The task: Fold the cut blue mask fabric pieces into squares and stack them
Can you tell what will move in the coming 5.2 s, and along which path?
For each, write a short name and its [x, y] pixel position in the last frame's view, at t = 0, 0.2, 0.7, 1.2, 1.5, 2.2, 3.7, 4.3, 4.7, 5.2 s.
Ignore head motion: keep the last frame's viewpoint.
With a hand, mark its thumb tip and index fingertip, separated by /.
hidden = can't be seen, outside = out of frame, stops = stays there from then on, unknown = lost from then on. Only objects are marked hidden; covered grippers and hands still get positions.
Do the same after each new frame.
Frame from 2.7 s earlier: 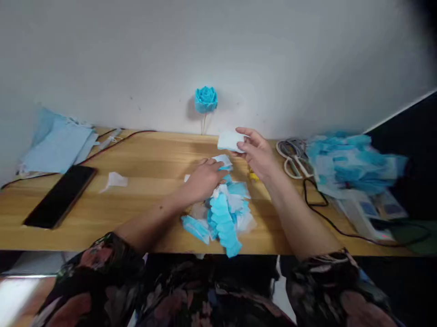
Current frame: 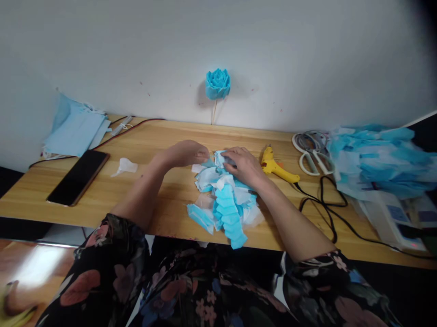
strip of overlapping blue fabric petals: [230, 215] [230, 215] [230, 215] [230, 217] [230, 193] [224, 182] [209, 197] stops
layered blue and white mask fabric piece: hidden hidden hidden [222, 181] [228, 160] [234, 152] [235, 153] [227, 147] [223, 145] [227, 143]
narrow blue mask offcut: [201, 217] [201, 217] [201, 217] [201, 217] [202, 203] [186, 189] stops
left hand: [203, 158]/[205, 163] [205, 158]/[206, 162] [216, 157]/[213, 161] [218, 156]/[216, 162] [226, 144]/[226, 151] [232, 159]/[222, 163] [223, 133]/[222, 157] [226, 143]/[218, 147] [225, 137]/[213, 148] [223, 131]/[209, 151]
right hand: [225, 163]/[220, 156] [228, 156]/[223, 151] [233, 152]/[233, 161] [220, 186]/[211, 174] [232, 158]/[227, 148] [236, 146]/[235, 138] [240, 146]/[235, 138] [239, 144]/[240, 131] [223, 164]/[222, 146] [237, 145]/[238, 149]

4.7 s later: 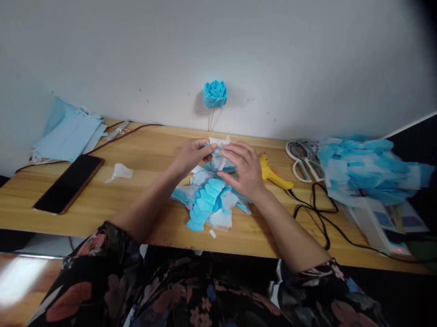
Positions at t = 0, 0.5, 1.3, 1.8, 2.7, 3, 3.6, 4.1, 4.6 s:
layered blue and white mask fabric piece: [220, 153] [223, 150] [216, 152] [216, 148] [237, 139] [232, 141] [221, 151] [217, 145] [217, 145]
left hand: [222, 145]/[210, 155] [220, 140]/[206, 158] [219, 144]/[215, 142] [219, 144]/[215, 145] [222, 150]/[219, 153] [226, 152]/[224, 157] [218, 144]/[212, 146] [213, 138]/[209, 141] [214, 138]/[209, 141]
right hand: [220, 171]/[219, 154] [234, 153]/[234, 156] [225, 139]/[228, 143] [241, 134]/[238, 131] [244, 132]/[243, 138] [238, 134]/[239, 141] [230, 140]/[226, 147] [230, 142]/[226, 139] [227, 143]/[227, 138]

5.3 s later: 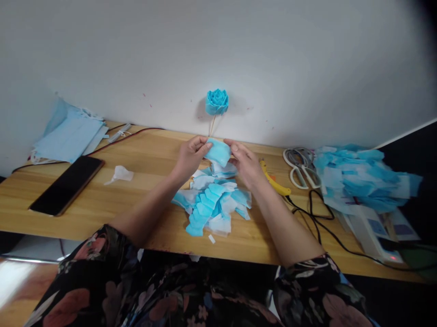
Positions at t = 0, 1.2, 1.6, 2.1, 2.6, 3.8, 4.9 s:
left hand: [215, 144]/[210, 147] [215, 145]/[212, 150] [218, 148]/[218, 153] [217, 149]/[213, 152] [214, 144]/[214, 146] [215, 143]/[214, 147] [221, 157]/[222, 140]
right hand: [231, 146]/[225, 144] [234, 146]/[233, 144] [232, 148]/[232, 152] [233, 147]/[231, 149] [227, 151]/[224, 152] [222, 155]/[222, 158] [220, 157]/[225, 132]

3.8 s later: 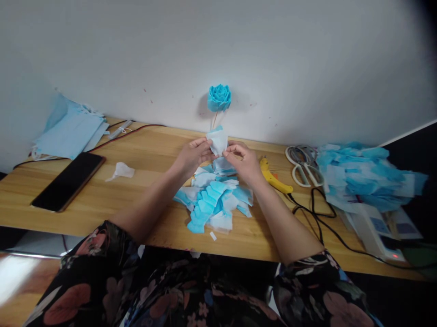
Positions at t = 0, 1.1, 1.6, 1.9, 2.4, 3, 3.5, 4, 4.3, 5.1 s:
layered blue and white mask fabric piece: [218, 142] [224, 145] [225, 148] [228, 146] [222, 143] [227, 154] [235, 155] [227, 145] [229, 144] [231, 144]
left hand: [216, 140]/[215, 144] [222, 154]/[223, 137] [221, 153]/[219, 134] [216, 144]/[218, 141] [221, 143]/[223, 144] [225, 150]/[226, 143] [223, 149]/[223, 145] [215, 142]/[215, 135] [209, 140]/[211, 131] [206, 137]/[202, 123]
right hand: [224, 152]/[224, 155] [222, 154]/[227, 129] [229, 147]/[230, 134] [232, 146]/[232, 135] [226, 149]/[223, 137] [243, 137]/[237, 129] [253, 134]/[237, 128] [240, 139]/[234, 148] [236, 140]/[237, 148] [239, 138]/[239, 145]

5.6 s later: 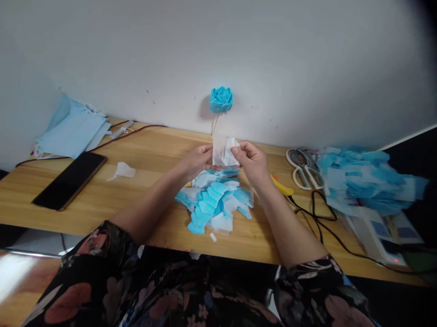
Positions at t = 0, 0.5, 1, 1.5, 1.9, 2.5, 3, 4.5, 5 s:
left hand: [225, 147]/[226, 153] [224, 150]/[219, 152] [223, 148]/[216, 151] [224, 152]/[217, 154] [216, 145]/[211, 148] [219, 152]/[219, 151] [221, 154]/[217, 133] [220, 142]/[214, 155] [219, 146]/[217, 147]
right hand: [231, 147]/[230, 152] [231, 145]/[231, 150] [244, 138]/[238, 138] [229, 149]/[232, 132] [231, 148]/[231, 133] [225, 152]/[225, 137] [230, 148]/[229, 137] [231, 153]/[226, 136] [226, 154]/[224, 140]

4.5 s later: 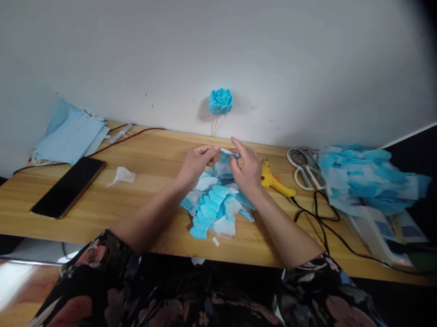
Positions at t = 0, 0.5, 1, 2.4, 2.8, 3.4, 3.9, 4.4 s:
layered blue and white mask fabric piece: [225, 154] [225, 158] [223, 157] [224, 160] [226, 158] [247, 148] [243, 150] [220, 160]
left hand: [221, 145]/[214, 158] [220, 149]/[218, 150] [216, 144]/[213, 151] [220, 142]/[221, 147] [221, 152]/[217, 156] [218, 162]/[225, 165] [232, 184]/[234, 182] [222, 141]/[230, 147]
right hand: [232, 156]/[227, 138] [227, 157]/[224, 142] [233, 150]/[229, 157] [231, 154]/[228, 139] [234, 149]/[228, 147] [253, 141]/[256, 143] [248, 144]/[250, 145] [239, 146]/[227, 148]

